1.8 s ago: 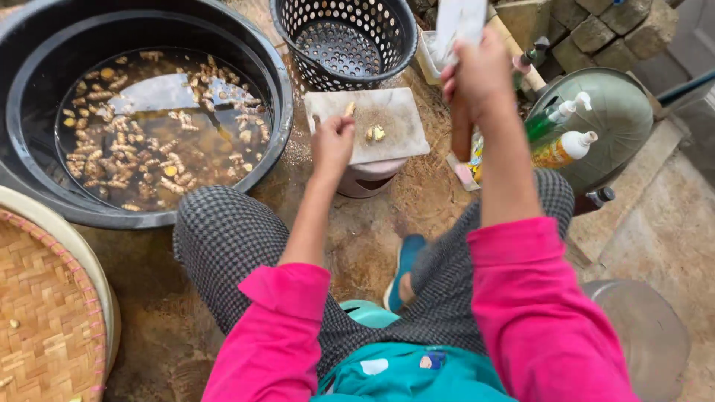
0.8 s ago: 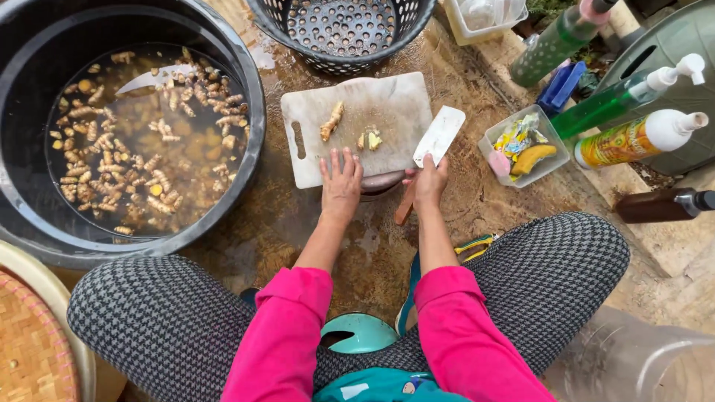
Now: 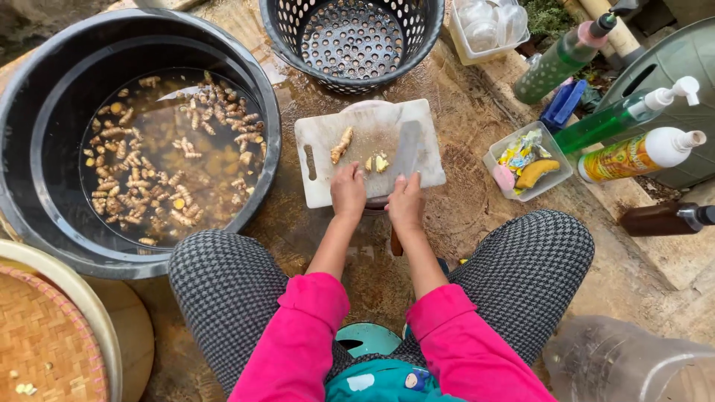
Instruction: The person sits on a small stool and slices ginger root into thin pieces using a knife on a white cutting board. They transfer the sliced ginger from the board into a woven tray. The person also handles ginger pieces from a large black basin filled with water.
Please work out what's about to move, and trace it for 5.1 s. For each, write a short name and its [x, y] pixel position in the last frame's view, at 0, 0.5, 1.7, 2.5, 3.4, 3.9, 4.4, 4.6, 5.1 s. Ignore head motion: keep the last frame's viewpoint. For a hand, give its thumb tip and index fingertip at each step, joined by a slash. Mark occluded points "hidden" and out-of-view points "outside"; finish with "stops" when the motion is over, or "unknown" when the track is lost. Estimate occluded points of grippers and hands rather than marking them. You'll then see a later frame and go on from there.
cleaver knife with wooden handle: [404, 170] [371, 171] [373, 167] [372, 155] [371, 165] [371, 166] [367, 163] [367, 161] [359, 154]
white cutting board: [370, 153] [356, 147] stops
small cut ginger piece: [377, 163] [362, 151] [367, 151] [366, 152] [360, 158] [358, 157] [353, 153] [356, 155] [367, 161]
right hand: [403, 175]/[403, 182] [372, 184]/[380, 184] [374, 182]/[382, 184] [371, 173]/[379, 174] [371, 180]/[379, 180] [372, 181]/[380, 181] [367, 180]/[376, 181] [365, 178]/[375, 180] [362, 173]/[370, 170]

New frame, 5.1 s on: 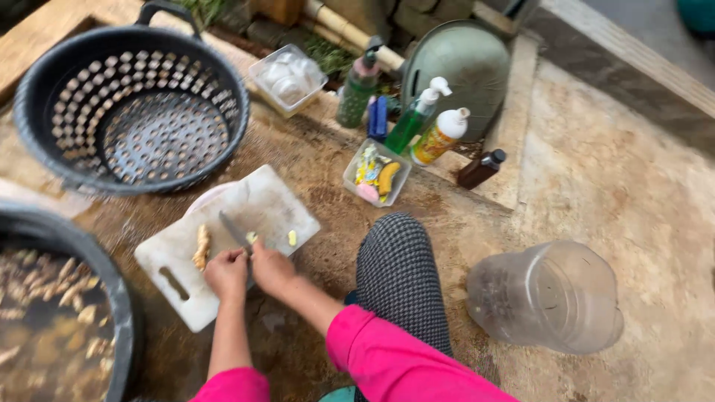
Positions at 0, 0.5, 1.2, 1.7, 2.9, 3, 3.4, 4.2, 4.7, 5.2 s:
cleaver knife with wooden handle: [242, 240] [250, 246] [259, 247] [258, 245] [264, 246] [266, 244] [269, 242] [297, 166] [304, 149] [300, 149]
handful of thin ginger slices: hidden hidden hidden hidden hidden hidden hidden [294, 225] [276, 228] [273, 234]
left hand: [241, 253]/[238, 250] [242, 253]/[237, 249] [250, 253]/[249, 250] [247, 253]/[251, 248] [251, 250]/[251, 248] [249, 251]/[249, 249] [252, 251]/[250, 244] [308, 228]/[294, 213] [276, 245]/[284, 222] [277, 252]/[281, 232]
right hand: [254, 255]/[260, 248] [261, 264]/[265, 262] [265, 256]/[274, 253] [263, 259]/[272, 255] [268, 253]/[276, 252] [270, 251]/[279, 254] [274, 252]/[282, 249] [298, 174]/[304, 179] [306, 162]/[311, 166] [302, 161]/[302, 160]

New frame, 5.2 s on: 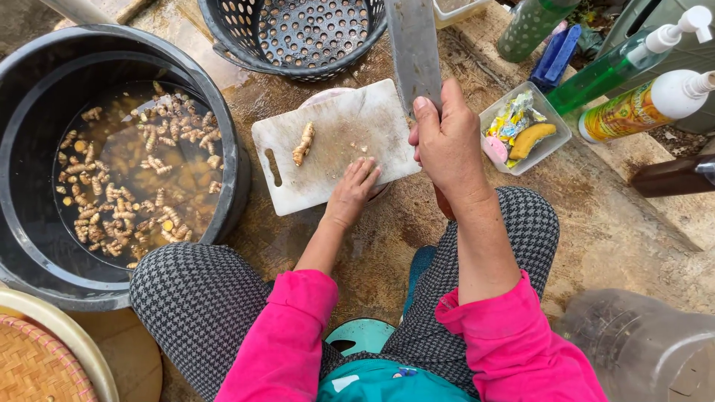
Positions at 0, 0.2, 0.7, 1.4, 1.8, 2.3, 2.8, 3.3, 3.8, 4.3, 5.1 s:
cleaver knife with wooden handle: [422, 84] [419, 82] [421, 84] [422, 87] [415, 72] [395, 94] [413, 91] [435, 92] [440, 86] [431, 86] [427, 93]
handful of thin ginger slices: [370, 168] [366, 169] [345, 150] [222, 127] outside outside stops
small bunch of ginger bits: hidden hidden [365, 182] [365, 182] [365, 182] [365, 182] [370, 183] [372, 177] [380, 159] [386, 173] hidden
left hand: [367, 186]/[378, 168] [360, 191]/[374, 176] [347, 155]/[344, 149] [227, 121]/[232, 114] [12, 307]/[24, 297] outside [351, 170]/[356, 166] [365, 199]/[369, 187] [378, 150]/[382, 146] [389, 189]/[393, 177] outside
right hand: [418, 99]/[419, 98] [415, 98]/[417, 102] [417, 99]/[418, 97] [420, 100]/[427, 106] [421, 73]/[416, 88] [396, 100]/[401, 99] [414, 103]/[417, 104] [434, 100]/[440, 108] [437, 97]/[443, 105] [431, 97]/[437, 105] [425, 107]/[430, 108]

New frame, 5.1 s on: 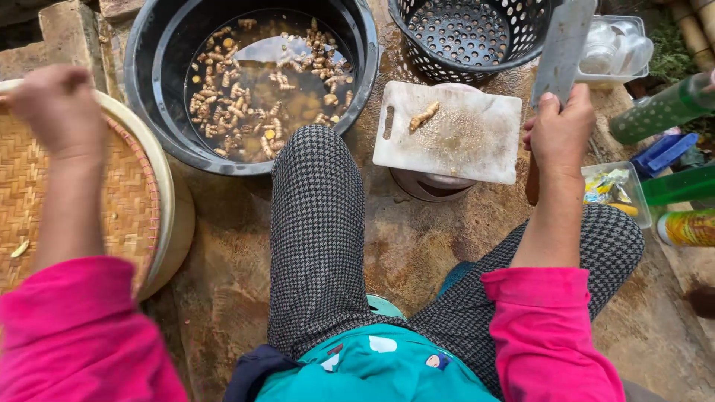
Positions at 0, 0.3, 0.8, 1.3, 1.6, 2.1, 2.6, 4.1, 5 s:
cleaver knife with wooden handle: [555, 80] [553, 92] [532, 86] [488, 116] [461, 143] [455, 145] [456, 143] stops
long knobby ginger root: [423, 116] [423, 116] [423, 116] [441, 114] [443, 143] [447, 146] [447, 146] [448, 157] [444, 159]
right hand: [547, 92]/[550, 94] [548, 100]/[550, 103] [527, 99]/[530, 103] [486, 127]/[493, 129] [459, 158]/[468, 159] [454, 161]/[462, 164] [457, 161]/[465, 163] [454, 156]/[461, 160] [452, 154]/[456, 160]

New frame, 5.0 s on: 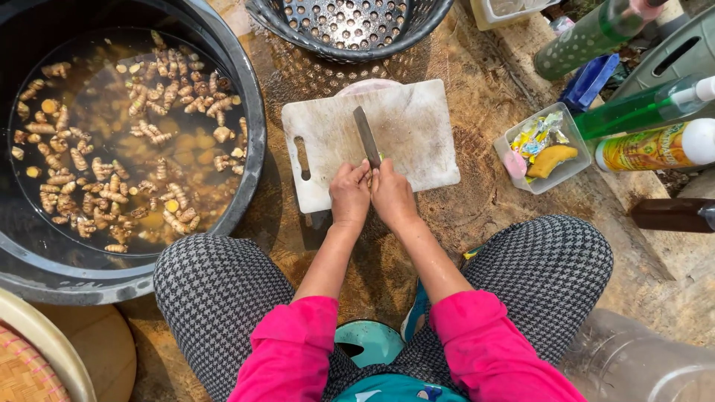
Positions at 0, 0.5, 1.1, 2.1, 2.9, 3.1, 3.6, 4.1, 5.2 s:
cleaver knife with wooden handle: [371, 150] [391, 143] [369, 153] [369, 156] [371, 161] [371, 163] [371, 161] [370, 160] [376, 155]
right hand: [374, 169]/[380, 172] [392, 157]/[400, 161] [375, 175]/[382, 176] [375, 177]/[383, 178] [377, 180]/[386, 180] [378, 183]/[385, 183] [376, 181]/[386, 181] [375, 180]/[384, 180] [381, 177]/[387, 176]

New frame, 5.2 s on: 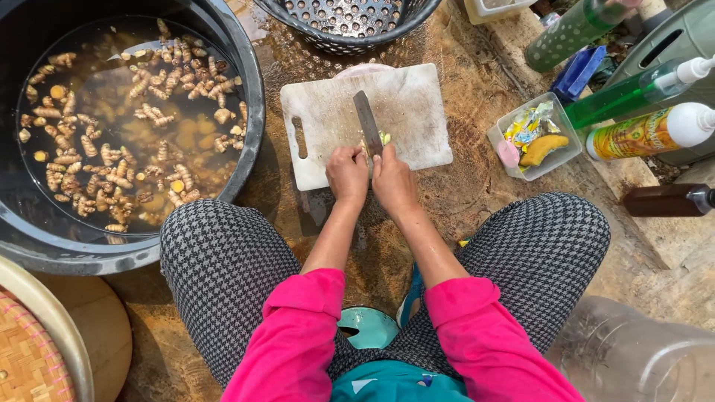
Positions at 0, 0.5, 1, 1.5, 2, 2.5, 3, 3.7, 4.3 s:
cleaver knife with wooden handle: [372, 136] [367, 142] [361, 138] [364, 141] [363, 144] [362, 145] [366, 152] [375, 141] [370, 134]
long knobby ginger root: [364, 154] [365, 157] [361, 157] [364, 162] [363, 164] [362, 162] [367, 169] [374, 159] [371, 154]

